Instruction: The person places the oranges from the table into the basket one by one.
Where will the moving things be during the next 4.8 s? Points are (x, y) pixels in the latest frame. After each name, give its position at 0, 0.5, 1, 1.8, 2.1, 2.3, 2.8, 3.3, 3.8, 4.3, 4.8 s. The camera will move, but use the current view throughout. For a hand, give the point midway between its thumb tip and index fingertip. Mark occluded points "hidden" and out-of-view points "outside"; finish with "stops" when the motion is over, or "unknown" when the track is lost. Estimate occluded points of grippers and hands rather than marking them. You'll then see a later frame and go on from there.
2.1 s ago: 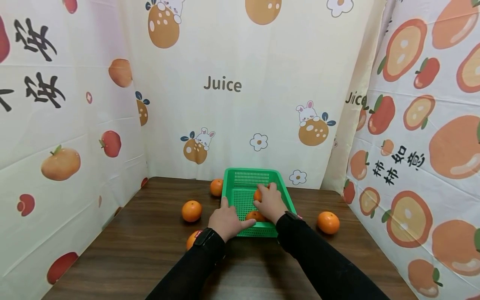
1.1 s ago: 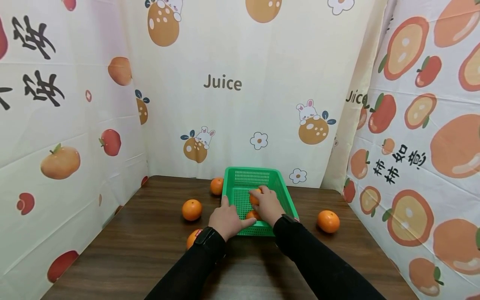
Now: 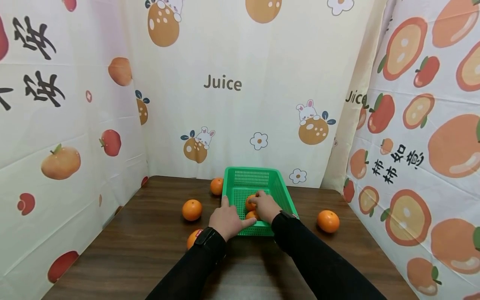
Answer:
right hand: (252, 205) (252, 206) (252, 206) (260, 198) (272, 197) (281, 198) (293, 201) (308, 205) (316, 205) (325, 207) (320, 218)

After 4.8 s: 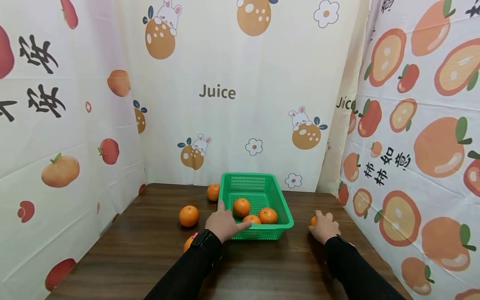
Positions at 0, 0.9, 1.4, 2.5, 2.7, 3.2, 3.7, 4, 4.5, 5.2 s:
orange: (319, 223) (317, 237) (316, 239) (315, 241) (314, 242) (313, 237) (312, 231) (311, 225) (311, 213) (299, 200)
right hand: (315, 221) (313, 231) (311, 239) (310, 241) (310, 240) (307, 235) (307, 230) (307, 223) (308, 213) (298, 199)

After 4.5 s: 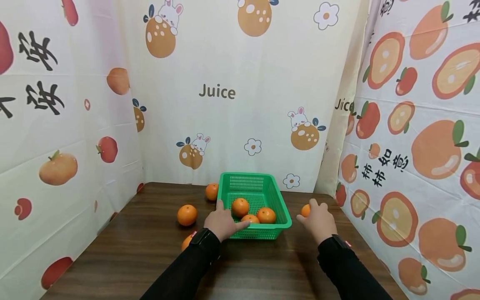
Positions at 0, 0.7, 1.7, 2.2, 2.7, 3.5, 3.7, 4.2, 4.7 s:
orange: (309, 213) (298, 200) (275, 195) (271, 195) (267, 195) stops
right hand: (306, 213) (296, 199) (272, 193) (270, 194) (264, 194) (262, 196) stops

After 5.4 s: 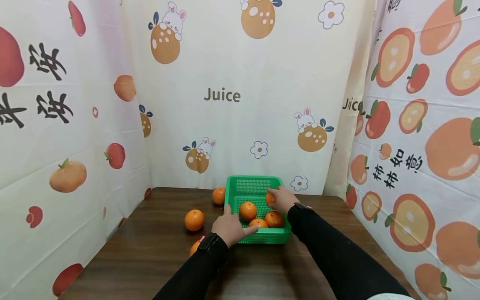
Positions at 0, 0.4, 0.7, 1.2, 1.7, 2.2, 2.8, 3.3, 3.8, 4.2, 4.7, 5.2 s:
orange: (272, 198) (271, 201) (271, 202) (270, 203) (270, 205) (270, 209) (270, 214) (270, 214) stops
right hand: (268, 200) (266, 202) (266, 203) (266, 203) (265, 207) (265, 209) (264, 214) (264, 215) (264, 215) (268, 211) (273, 207) (278, 208)

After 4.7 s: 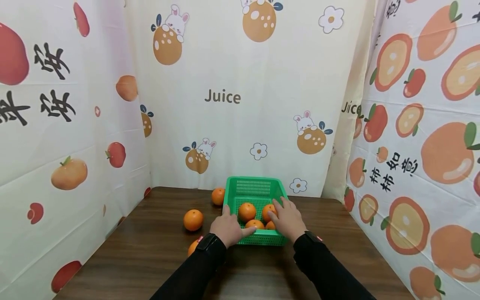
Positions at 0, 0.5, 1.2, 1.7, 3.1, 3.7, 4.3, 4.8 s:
left hand: (244, 225) (244, 226) (243, 225) (243, 223) (231, 220) (192, 214) (211, 256) (211, 257)
right hand: (272, 208) (276, 209) (278, 215) (278, 215) (281, 217) stops

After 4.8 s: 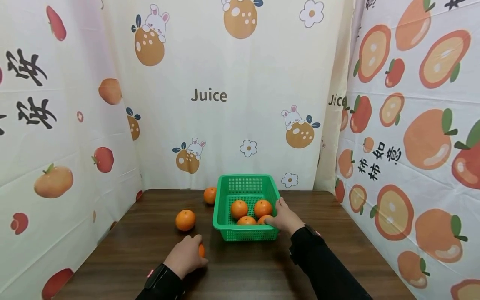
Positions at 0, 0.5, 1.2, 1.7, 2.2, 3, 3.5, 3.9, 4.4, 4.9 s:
orange: (196, 251) (196, 252) (199, 254) (202, 253) (203, 250) (205, 243) (208, 238) (210, 232) (212, 226) (214, 221)
left hand: (203, 256) (202, 256) (205, 259) (208, 258) (210, 255) (212, 247) (215, 241) (218, 234) (220, 229) (221, 225)

